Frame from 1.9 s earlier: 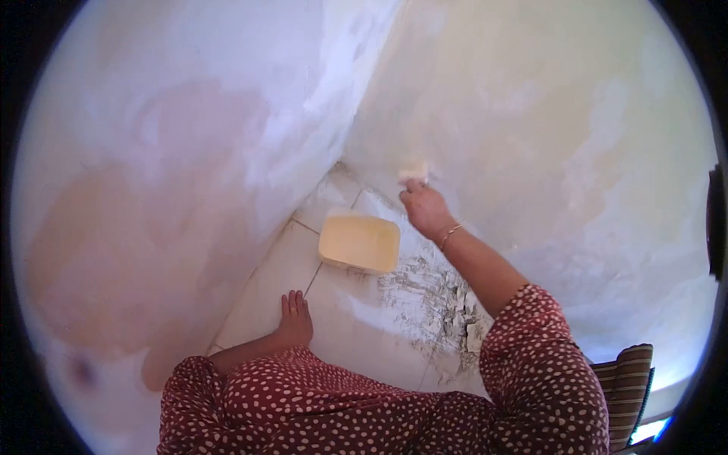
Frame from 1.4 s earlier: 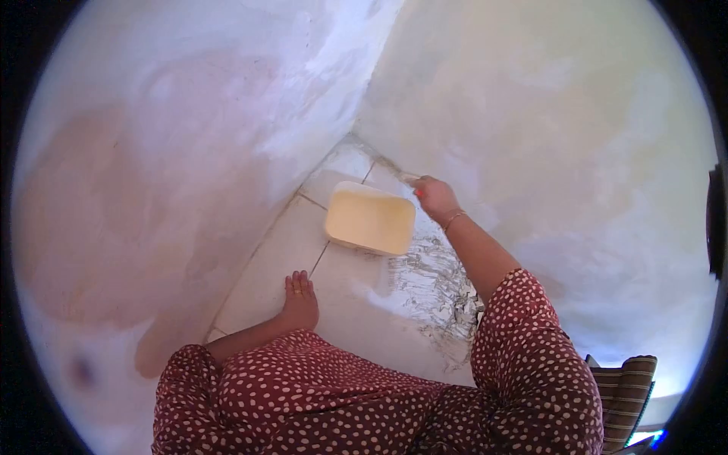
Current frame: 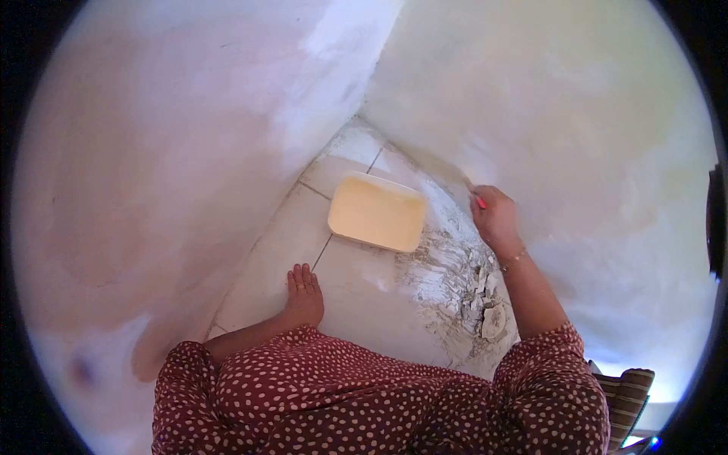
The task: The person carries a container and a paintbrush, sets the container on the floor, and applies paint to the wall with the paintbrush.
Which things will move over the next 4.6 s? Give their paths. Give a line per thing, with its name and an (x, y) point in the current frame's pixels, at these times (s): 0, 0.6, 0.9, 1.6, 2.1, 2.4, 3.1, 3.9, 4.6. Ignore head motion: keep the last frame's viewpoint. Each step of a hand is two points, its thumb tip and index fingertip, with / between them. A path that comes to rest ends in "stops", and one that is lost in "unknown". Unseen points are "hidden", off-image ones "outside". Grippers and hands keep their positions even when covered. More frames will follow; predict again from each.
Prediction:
paintbrush with red handle: (474, 192) (517, 169) (450, 194) (468, 190) (590, 99) (445, 193) (512, 101) (519, 32) outside
right hand: (476, 200)/(473, 189) (516, 200)/(513, 185) (457, 204)/(450, 195) (473, 198)/(469, 194) (571, 128)/(566, 117) (444, 209)/(441, 205) (488, 141)/(488, 134) (493, 64)/(493, 58) outside

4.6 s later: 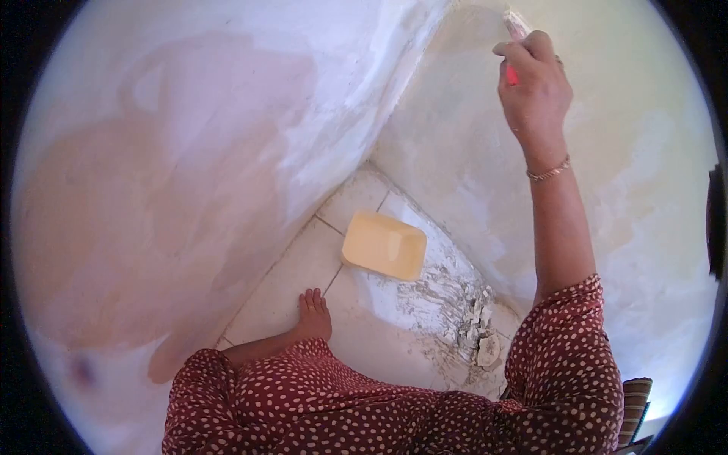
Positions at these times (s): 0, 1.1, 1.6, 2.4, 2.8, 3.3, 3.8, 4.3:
paintbrush with red handle: (515, 39) (417, 103) (365, 172) (373, 154) (381, 153) (483, 15) (405, 152) (448, 258)
left hand: (321, 317)/(319, 297) (322, 319)/(319, 300) (323, 318)/(319, 300) (321, 320)/(319, 300) (322, 320)/(318, 300) (321, 318)/(319, 298) (323, 317)/(320, 298) (329, 285)/(321, 284)
right hand: (510, 62)/(502, 53) (396, 139)/(400, 139) (366, 186)/(364, 185) (379, 162)/(376, 158) (388, 162)/(383, 159) (488, 24)/(480, 14) (404, 175)/(402, 172) (451, 265)/(452, 258)

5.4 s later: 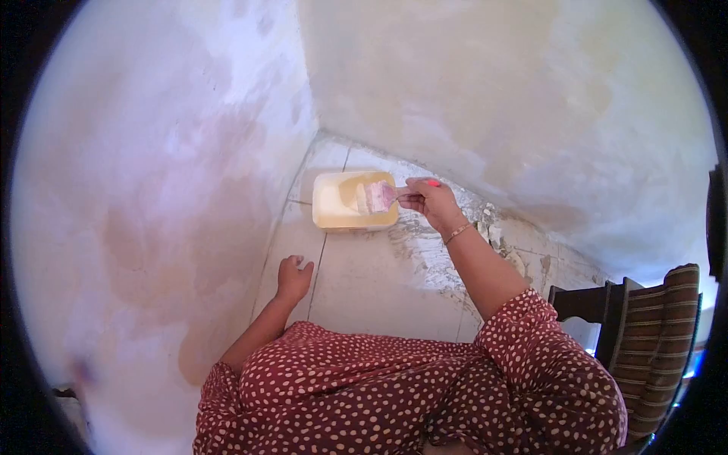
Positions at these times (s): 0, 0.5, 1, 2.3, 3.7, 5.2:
paintbrush with red handle: (390, 195) (395, 210) (393, 209) (588, 157) (519, 174) (571, 65)
left hand: (312, 263)/(299, 260) (318, 290)/(307, 275) (320, 301)/(306, 281) (312, 296)/(300, 277) (368, 313)/(364, 287) (306, 307)/(295, 279)
right hand: (413, 178)/(408, 182) (424, 206)/(417, 207) (422, 208)/(412, 208) (587, 161)/(588, 155) (519, 212)/(515, 194) (560, 113)/(558, 101)

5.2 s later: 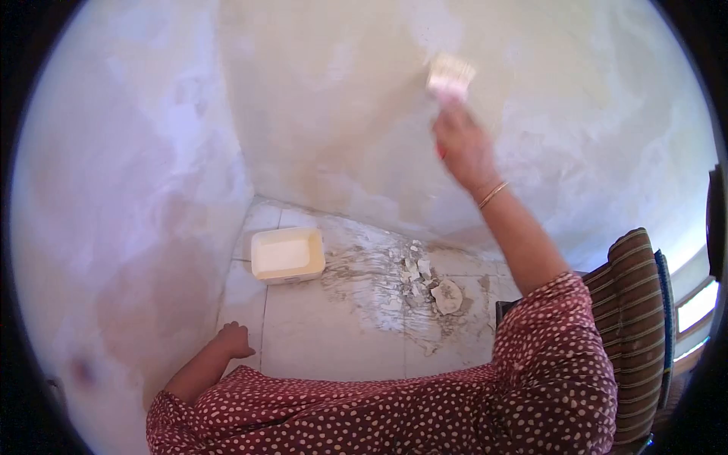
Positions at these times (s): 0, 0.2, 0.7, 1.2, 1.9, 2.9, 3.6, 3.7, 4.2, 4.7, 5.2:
paintbrush with red handle: (448, 91) (398, 187) (463, 65) (371, 229) (375, 218) (353, 205) (342, 132) (325, 186) (307, 163) (295, 138) (326, 102)
left hand: (254, 356)/(242, 332) (256, 366)/(243, 334) (259, 367)/(245, 334) (266, 377)/(244, 341) (271, 382)/(245, 339) (272, 387)/(246, 351) (273, 389)/(244, 349) (273, 388)/(246, 350) (275, 383)/(252, 355) (275, 382)/(259, 358) (276, 378)/(258, 359)
right hand: (445, 136)/(440, 127) (401, 223)/(397, 214) (465, 88)/(460, 79) (380, 248)/(376, 246) (381, 230)/(376, 226) (360, 210)/(356, 208) (351, 155)/(339, 151) (334, 191)/(325, 191) (315, 178)/(310, 176) (299, 154)/(298, 151) (329, 132)/(326, 124)

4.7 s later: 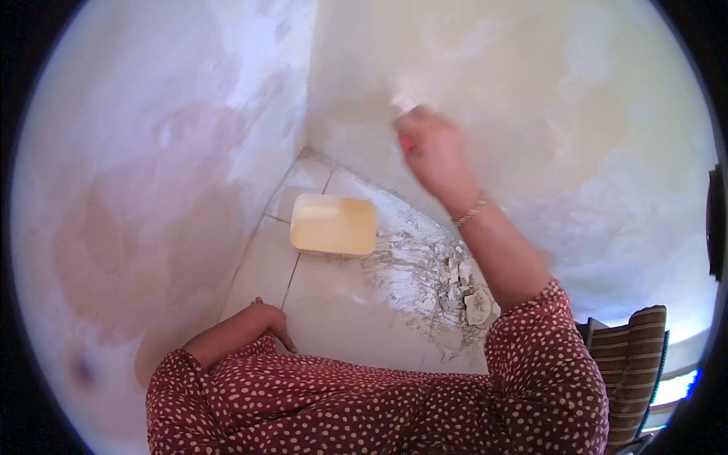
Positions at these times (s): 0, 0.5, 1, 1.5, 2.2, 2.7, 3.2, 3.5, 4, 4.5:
paintbrush with red handle: (405, 116) (462, 95) (456, 209) (462, 216) (545, 202) (565, 152) (599, 113) (588, 87) (534, 96) (502, 127)
left hand: (292, 356)/(276, 325) (294, 353)/(276, 326) (284, 349)/(268, 315) (280, 348)/(265, 313) (310, 325)/(283, 281) (392, 400)/(396, 329) (346, 370)/(347, 300) (354, 377)/(358, 297) (361, 387)/(360, 302) unknown
right hand: (405, 134)/(403, 131) (455, 127)/(457, 117) (457, 225)/(453, 219) (463, 228)/(460, 225) (548, 219)/(543, 213) (545, 199)/(546, 185) (600, 142)/(595, 124) (568, 127)/(569, 115) (546, 117)/(537, 113) (493, 174)/(492, 167)

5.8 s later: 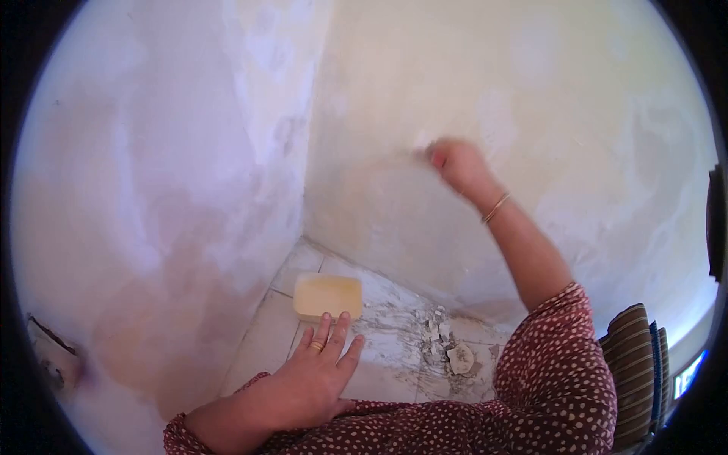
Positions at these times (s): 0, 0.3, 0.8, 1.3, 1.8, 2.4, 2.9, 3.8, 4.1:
paintbrush with red handle: (430, 154) (447, 83) (383, 204) (373, 165) (383, 177) (403, 263) (562, 135) (617, 227) (538, 298)
right hand: (436, 159)/(434, 161) (438, 113)/(435, 110) (384, 208)/(386, 210) (364, 203)/(364, 199) (390, 183)/(386, 182) (405, 274)/(406, 274) (558, 165)/(556, 158) (613, 244)/(614, 241) (542, 297)/(544, 297)

